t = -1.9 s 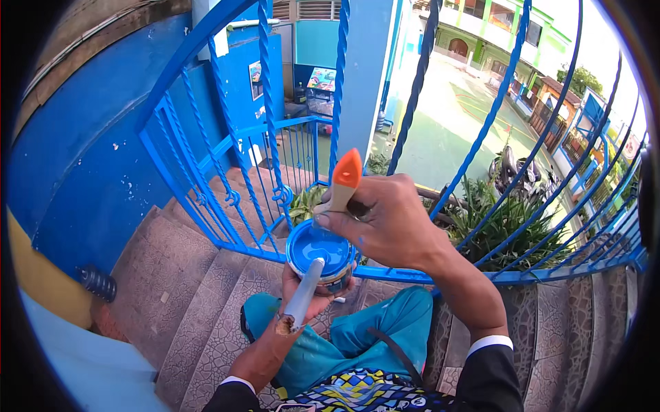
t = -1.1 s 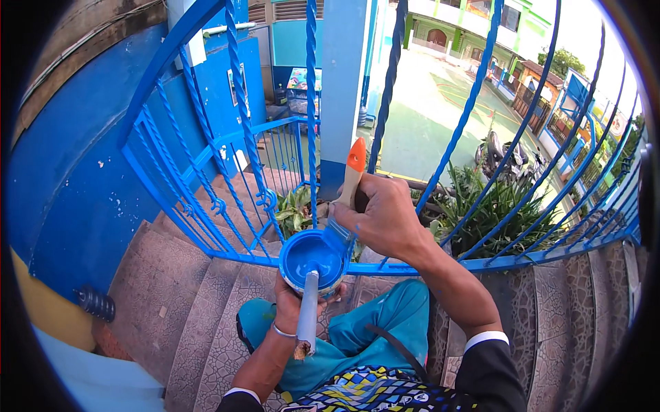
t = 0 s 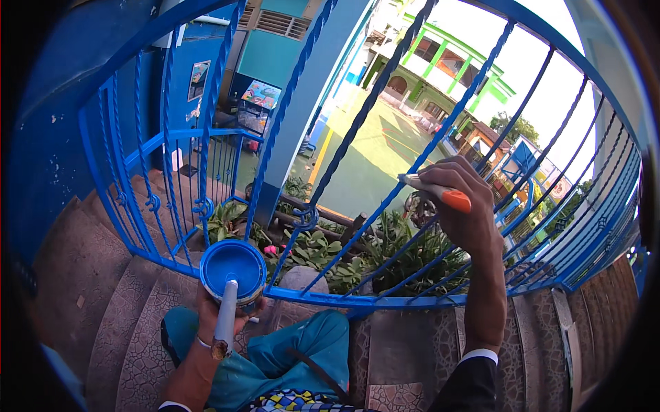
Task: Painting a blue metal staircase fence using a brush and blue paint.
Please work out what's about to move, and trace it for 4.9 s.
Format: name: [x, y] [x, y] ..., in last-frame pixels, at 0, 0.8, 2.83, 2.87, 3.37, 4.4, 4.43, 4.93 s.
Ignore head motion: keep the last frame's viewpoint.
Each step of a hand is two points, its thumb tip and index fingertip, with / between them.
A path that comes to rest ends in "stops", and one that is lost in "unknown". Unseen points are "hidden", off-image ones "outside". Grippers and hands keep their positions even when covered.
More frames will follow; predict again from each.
paintbrush with orange-tipped handle: [429, 188] [471, 163] [395, 251] [388, 255] [384, 256] [356, 274] [350, 281] [363, 270]
can of blue paint with stirring stick: [234, 276] [225, 274] [164, 261] [163, 263] [170, 263] [183, 264] stops
left hand: [200, 274]/[236, 268] [201, 275]/[235, 268] [150, 262]/[177, 249] [149, 262]/[177, 249] unknown
right hand: [430, 194]/[426, 179] [462, 167]/[474, 154] [387, 253]/[396, 246] [382, 257]/[390, 250] [381, 261]/[387, 252] [355, 287]/[346, 275] [351, 291]/[342, 281] [358, 277]/[355, 267]

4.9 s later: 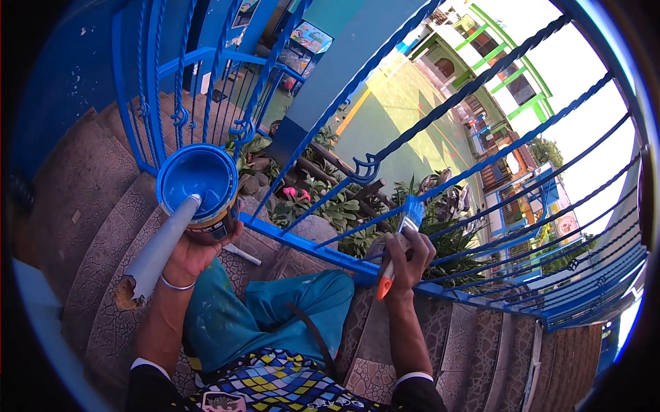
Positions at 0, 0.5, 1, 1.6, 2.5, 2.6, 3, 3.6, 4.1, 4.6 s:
paintbrush with orange-tipped handle: [400, 242] [430, 241] [407, 247] [406, 244] [422, 241] [405, 239] [471, 213] [491, 217] [596, 161] [574, 119]
can of blue paint with stirring stick: [200, 193] [202, 192] [198, 193] [185, 189] [171, 180] [166, 180] [169, 179] [167, 179] [165, 182] [154, 195]
left hand: [180, 196]/[218, 188] [177, 195]/[218, 187] [178, 195]/[218, 187] [168, 186]/[205, 177] [154, 178]/[188, 164] [151, 178]/[185, 163] [154, 177]/[185, 162] [141, 176]/[184, 166] [139, 180]/[182, 168] [125, 195]/[171, 181]
right hand: [391, 247]/[394, 237] [413, 236]/[422, 228] [399, 243]/[405, 237] [399, 234]/[411, 230] [420, 237]/[426, 229] [409, 236]/[409, 228] [473, 205]/[479, 201] [493, 206]/[499, 202] [600, 147]/[612, 149] [585, 111]/[580, 106]

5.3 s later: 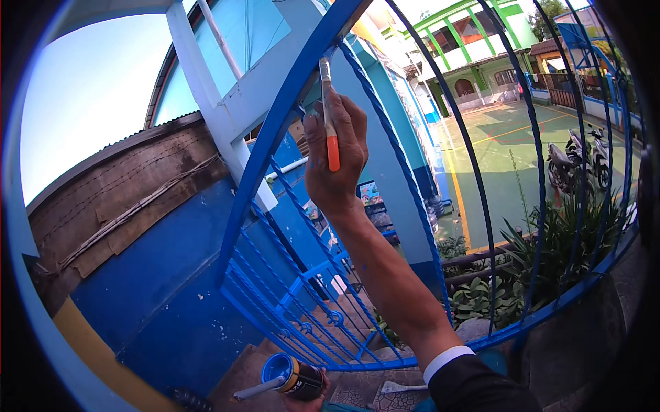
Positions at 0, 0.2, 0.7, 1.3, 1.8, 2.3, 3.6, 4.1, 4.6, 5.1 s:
paintbrush with orange-tipped handle: [329, 108] [348, 113] [331, 112] [353, 120] [334, 133] [308, 275] [337, 296] [338, 335] [380, 236] [343, 105]
can of blue paint with stirring stick: [293, 378] [293, 376] [297, 372] [296, 372] [308, 369] [342, 343] [352, 355] [346, 357] [326, 356] [307, 361]
left hand: [281, 378]/[298, 366] [282, 377]/[298, 365] [292, 375]/[302, 374] [314, 381]/[312, 368] [293, 357]/[324, 350] [325, 344]/[353, 333] [327, 357]/[363, 347] [327, 356]/[357, 347] [314, 357]/[334, 350] [289, 362]/[316, 349]
right hand: [315, 118]/[334, 91] [326, 128]/[344, 97] [313, 127]/[329, 94] [338, 137]/[346, 109] [330, 135]/[335, 110] [302, 282]/[308, 261] [336, 304]/[350, 297] [348, 341]/[330, 336] [383, 251]/[384, 228] [346, 111]/[341, 97]

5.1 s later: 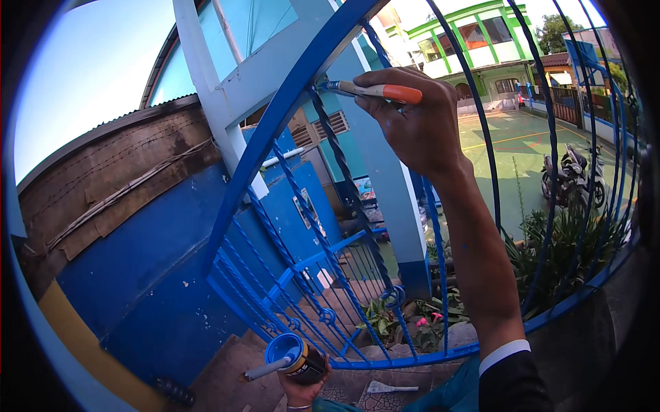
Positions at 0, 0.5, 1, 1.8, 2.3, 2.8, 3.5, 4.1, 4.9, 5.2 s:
paintbrush with orange-tipped handle: [363, 91] [375, 105] [361, 101] [341, 115] [357, 130] [360, 141] [363, 96] [381, 85] [300, 154] [290, 158]
right hand: [365, 97]/[361, 82] [371, 112]/[371, 91] [373, 103]/[356, 91] [347, 123]/[332, 109] [352, 144]/[343, 127] [359, 145]/[353, 133] [354, 97]/[362, 85] [367, 82]/[375, 68] [297, 163]/[302, 155] [292, 162]/[293, 151]

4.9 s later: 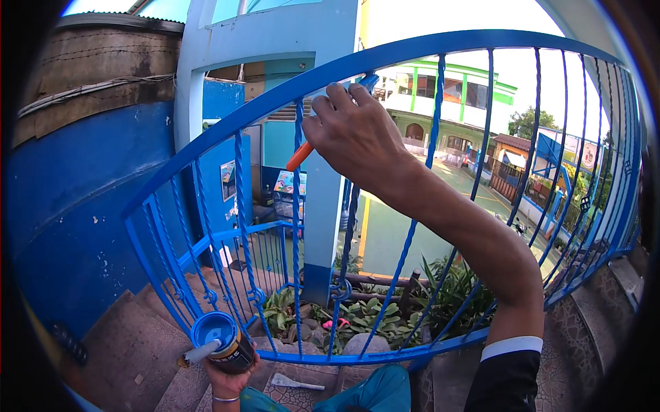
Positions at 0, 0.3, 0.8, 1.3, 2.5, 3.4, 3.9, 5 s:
paintbrush with orange-tipped handle: [330, 124] [314, 122] [349, 181] [377, 165] [425, 118] [408, 130] [322, 116] [279, 117]
right hand: [322, 131]/[333, 126] [314, 127]/[322, 117] [349, 187]/[348, 180] [377, 171]/[370, 159] [412, 115]/[418, 104] [403, 140]/[409, 124] [328, 109]/[306, 108] [311, 111]/[322, 119]

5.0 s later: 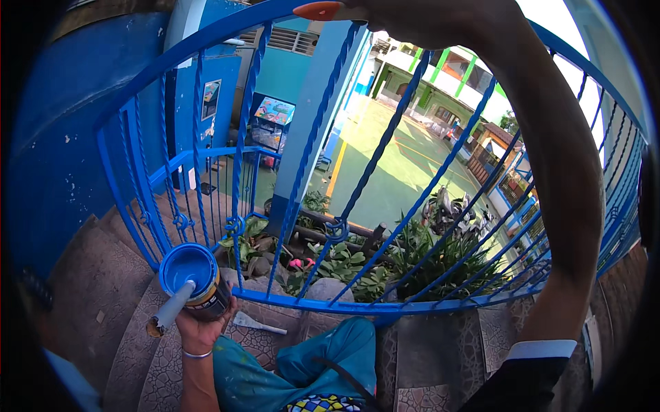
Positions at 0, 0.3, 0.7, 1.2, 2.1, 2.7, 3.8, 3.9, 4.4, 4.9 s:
paintbrush with orange-tipped handle: [351, 12] [365, 49] [403, 156] [364, 112] [380, 149] [347, 159] [322, 225] [325, 204] [310, 233] [304, 239]
can of blue paint with stirring stick: [195, 281] [194, 283] [195, 283] [202, 282] [230, 245] [225, 252] [221, 256] [221, 257] [217, 257] [214, 256]
left hand: [168, 285]/[206, 273] [172, 287]/[206, 275] [172, 288]/[207, 275] [180, 286]/[212, 275] [193, 248]/[229, 236] [186, 257]/[216, 243] [179, 262]/[209, 244] stops
right hand: [396, 20]/[400, 33] [390, 47]/[404, 52] [414, 142]/[397, 138] [372, 114]/[376, 107] [380, 153]/[362, 144] [351, 170]/[339, 160] [333, 220]/[329, 212] [330, 213]/[324, 204] [321, 234]/[312, 221] [315, 242]/[309, 230]

